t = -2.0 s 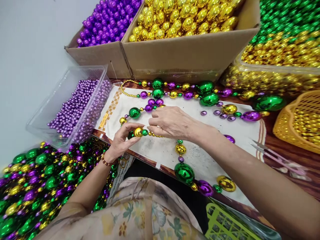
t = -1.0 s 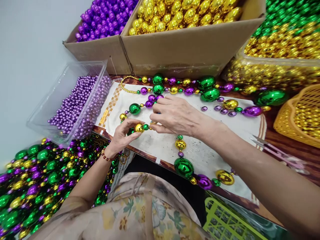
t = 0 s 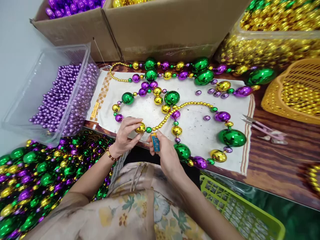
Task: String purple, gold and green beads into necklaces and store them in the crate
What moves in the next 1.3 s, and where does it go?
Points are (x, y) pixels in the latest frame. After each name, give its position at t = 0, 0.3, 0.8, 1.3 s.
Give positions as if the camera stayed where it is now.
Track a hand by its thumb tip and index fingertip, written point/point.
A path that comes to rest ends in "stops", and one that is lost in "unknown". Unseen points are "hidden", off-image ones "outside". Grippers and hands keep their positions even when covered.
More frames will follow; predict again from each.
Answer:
left hand: (143, 134)/(143, 126) (143, 134)/(144, 128) (141, 135)/(145, 130) (141, 135)/(147, 132)
right hand: (155, 128)/(149, 141) (157, 129)/(149, 140) (155, 131)/(150, 142) (154, 137)/(150, 145)

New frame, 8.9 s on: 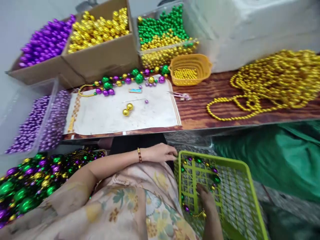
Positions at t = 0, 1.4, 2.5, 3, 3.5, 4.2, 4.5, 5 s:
long strand of small gold beads: (278, 81) (272, 68) (276, 70) stops
large green bead: hidden hidden hidden hidden hidden (183, 50) (187, 64) (185, 78)
large green bead: hidden hidden hidden hidden hidden (184, 40) (184, 55) (182, 69)
left hand: (176, 159)/(174, 159) (120, 95)/(121, 91) (239, 11)/(249, 1) unknown

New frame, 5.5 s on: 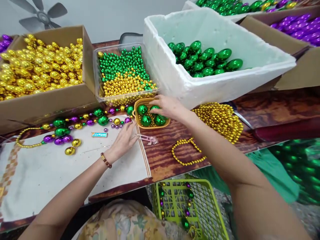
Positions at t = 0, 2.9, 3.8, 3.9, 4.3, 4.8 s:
long strand of small gold beads: (216, 124) (162, 160) (202, 140) (202, 139) (203, 135) (205, 135)
left hand: (139, 135)/(138, 121) outside (121, 162)/(123, 159) (122, 161)/(125, 159) (127, 161)/(129, 160) (132, 163)/(134, 162)
right hand: (149, 111)/(148, 104) (159, 129)/(162, 136) (125, 162)/(126, 165) (125, 162)/(125, 164) (130, 163)/(131, 163) (131, 163)/(133, 161)

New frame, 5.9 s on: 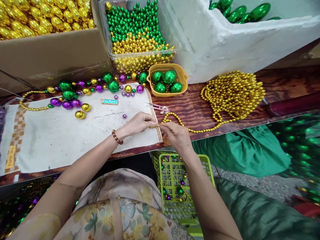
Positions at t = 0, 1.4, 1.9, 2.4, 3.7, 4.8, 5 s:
long strand of small gold beads: (233, 97) (234, 96) (232, 97) (232, 96) (231, 98) (244, 105) (247, 105)
left hand: (159, 125)/(156, 130) (161, 119)/(161, 121) (161, 121)/(163, 123) (157, 119)/(157, 124) (159, 122)/(156, 125) (143, 130)/(137, 134) (138, 139)/(130, 140)
right hand: (159, 126)/(156, 128) (165, 125)/(163, 117) (163, 124)/(157, 115) (163, 118)/(160, 121) (175, 110)/(170, 114) (139, 128)/(138, 126) (143, 132)/(141, 126)

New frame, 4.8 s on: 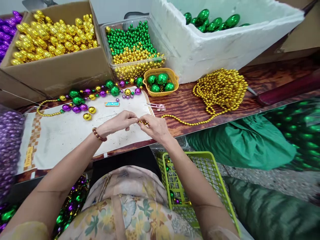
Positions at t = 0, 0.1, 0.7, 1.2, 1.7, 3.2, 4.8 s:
long strand of small gold beads: (220, 91) (222, 91) (191, 97) (116, 144) (119, 154) (120, 142) (167, 105)
left hand: (142, 122)/(138, 127) (139, 129)/(132, 131) (65, 127)/(65, 133) (39, 160)/(39, 163) (36, 175)/(40, 177) (35, 176)/(37, 178) (82, 136)/(79, 128)
right hand: (139, 123)/(139, 122) (143, 127)/(141, 122) (161, 109)/(166, 112) (122, 149)/(122, 144) (105, 161)/(104, 160) (109, 154)/(111, 154) (126, 131)/(126, 132)

